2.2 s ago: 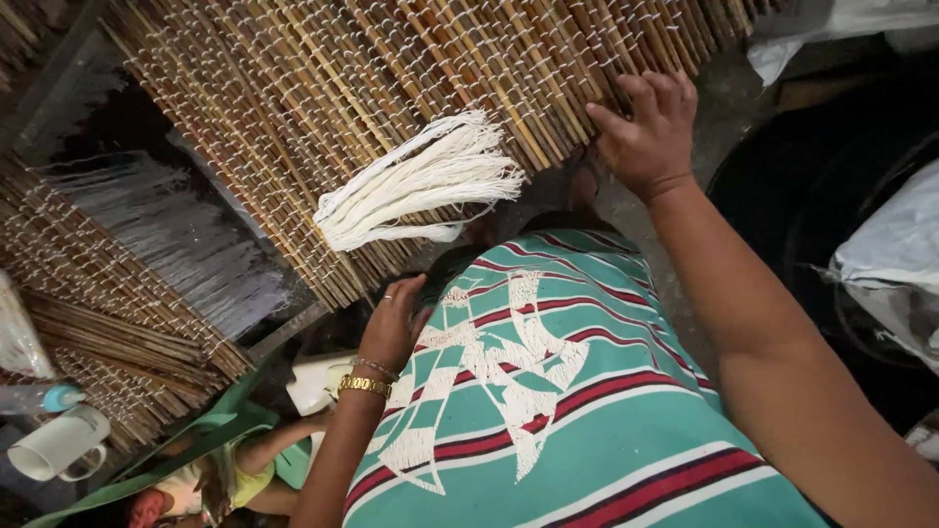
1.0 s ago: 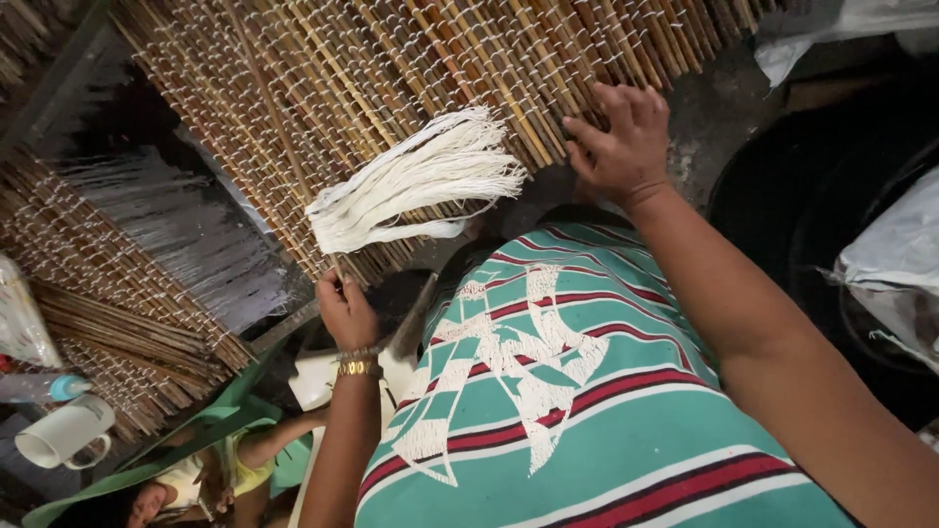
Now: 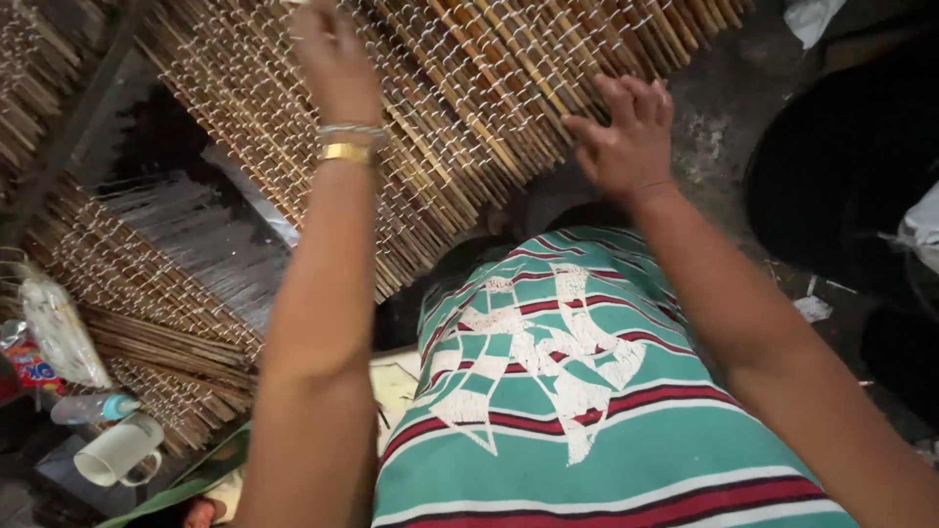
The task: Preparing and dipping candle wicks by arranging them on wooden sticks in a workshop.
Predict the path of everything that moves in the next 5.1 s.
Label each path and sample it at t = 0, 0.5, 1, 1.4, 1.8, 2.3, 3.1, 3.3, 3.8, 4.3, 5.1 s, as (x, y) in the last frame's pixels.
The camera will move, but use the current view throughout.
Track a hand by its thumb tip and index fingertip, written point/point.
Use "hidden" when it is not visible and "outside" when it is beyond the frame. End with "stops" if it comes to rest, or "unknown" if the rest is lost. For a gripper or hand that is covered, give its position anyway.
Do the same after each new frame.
left hand: (341, 25)/(346, 14) (417, 224)/(432, 225) (427, 341)/(438, 329) (460, 356)/(468, 347) (469, 362)/(477, 353) (426, 371)/(431, 364) (413, 353)/(421, 340) (405, 360)/(417, 343) (414, 366)/(421, 360) (420, 365)/(428, 359) (421, 367)/(428, 355)
right hand: (577, 135)/(566, 121) (569, 129)/(543, 128) (547, 151)/(547, 139) (546, 140)/(527, 147) (544, 154)/(520, 154) (529, 158)/(525, 153) (502, 185)/(505, 176) (505, 183)/(505, 179) (489, 202)/(483, 184) (483, 195)/(483, 184) (470, 213)/(472, 208)

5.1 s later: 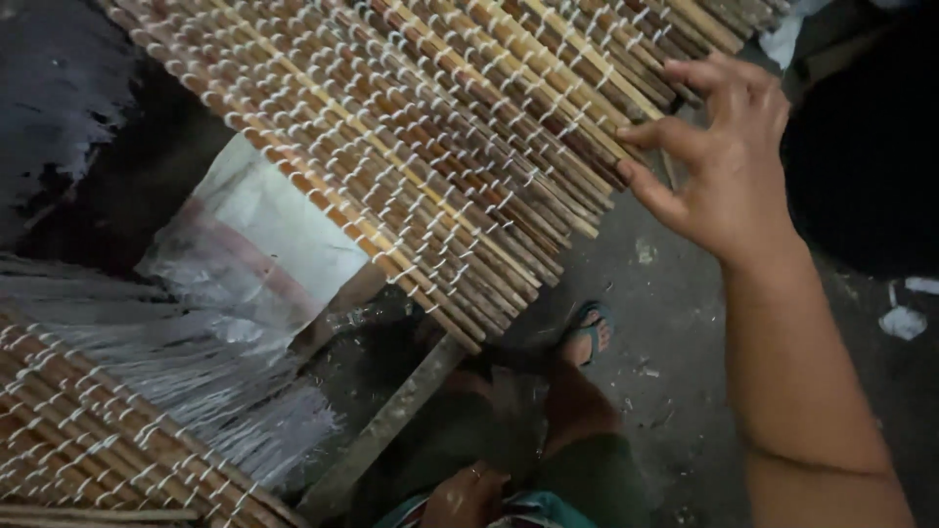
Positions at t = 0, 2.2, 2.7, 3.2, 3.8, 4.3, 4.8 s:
right hand: (622, 154)/(629, 138) (607, 175)/(588, 159) (594, 175)/(588, 160) (585, 171)/(568, 156) (567, 200)/(562, 180) (563, 203)/(529, 209) (531, 234)/(535, 210)

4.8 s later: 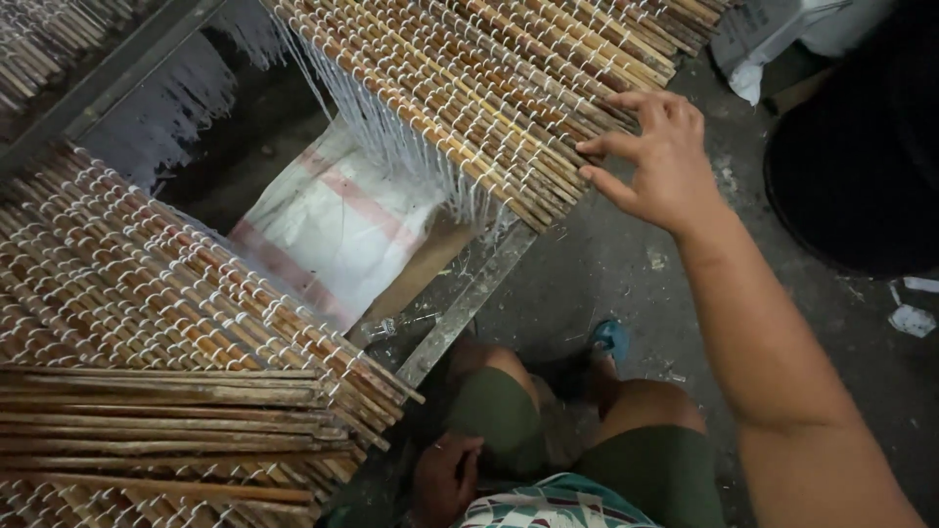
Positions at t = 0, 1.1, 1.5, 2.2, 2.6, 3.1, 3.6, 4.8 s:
small bunch of sticks with hanging wicks: hidden hidden hidden hidden hidden (263, 302) (260, 308) (220, 261)
left hand: (472, 453)/(481, 444) (468, 453)/(479, 445) (467, 453)/(478, 446) (465, 452)/(478, 446) (465, 451)/(477, 446) (475, 453)/(484, 448) (468, 459)/(478, 452) (456, 463)/(466, 460)
right hand: (585, 170)/(585, 155) (585, 174)/(587, 152) (578, 178)/(557, 179) (561, 197)/(566, 179) (555, 197)/(531, 204) (479, 266)/(453, 258) (379, 370)/(376, 339) (372, 330)/(346, 303)

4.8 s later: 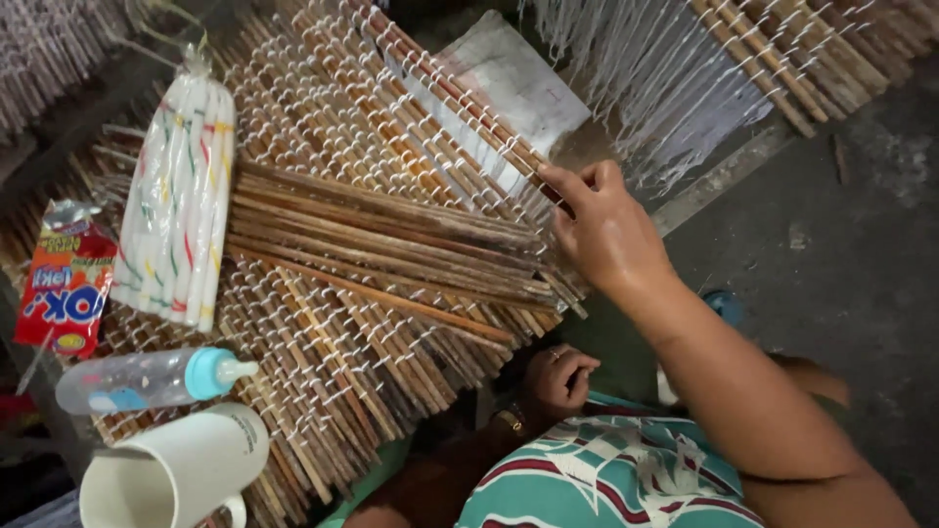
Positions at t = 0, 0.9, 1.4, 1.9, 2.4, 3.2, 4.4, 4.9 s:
small bunch of sticks with hanging wicks: (458, 98) (633, 9) (631, 13) (654, 10) (647, 1) outside (645, 12) (645, 12)
right hand: (564, 209)/(545, 175) (691, 112)/(691, 69) (692, 105)/(692, 65) (711, 85)/(712, 49) (709, 92)/(713, 49) (742, 90)/(752, 81) unknown

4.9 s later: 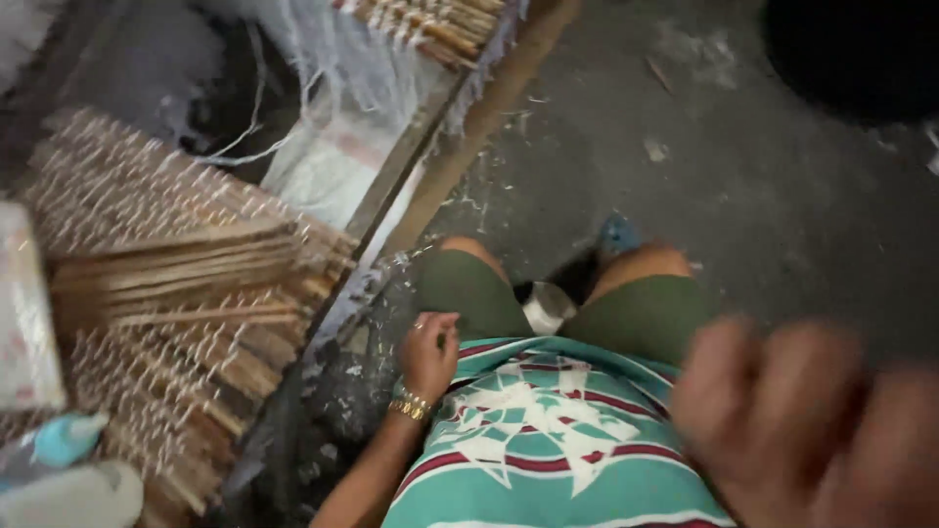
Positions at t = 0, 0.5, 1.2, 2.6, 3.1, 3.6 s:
plastic bag of white candles: (22, 308) (22, 308) (22, 308) outside outside outside
left hand: (449, 331)/(457, 317) (496, 327)/(506, 320) (325, 211)/(333, 226) outside unknown
right hand: (720, 369)/(756, 358) (794, 219)/(782, 190) (636, 254)/(653, 258) (613, 247)/(630, 254) (616, 242)/(629, 258) (617, 241)/(631, 248)

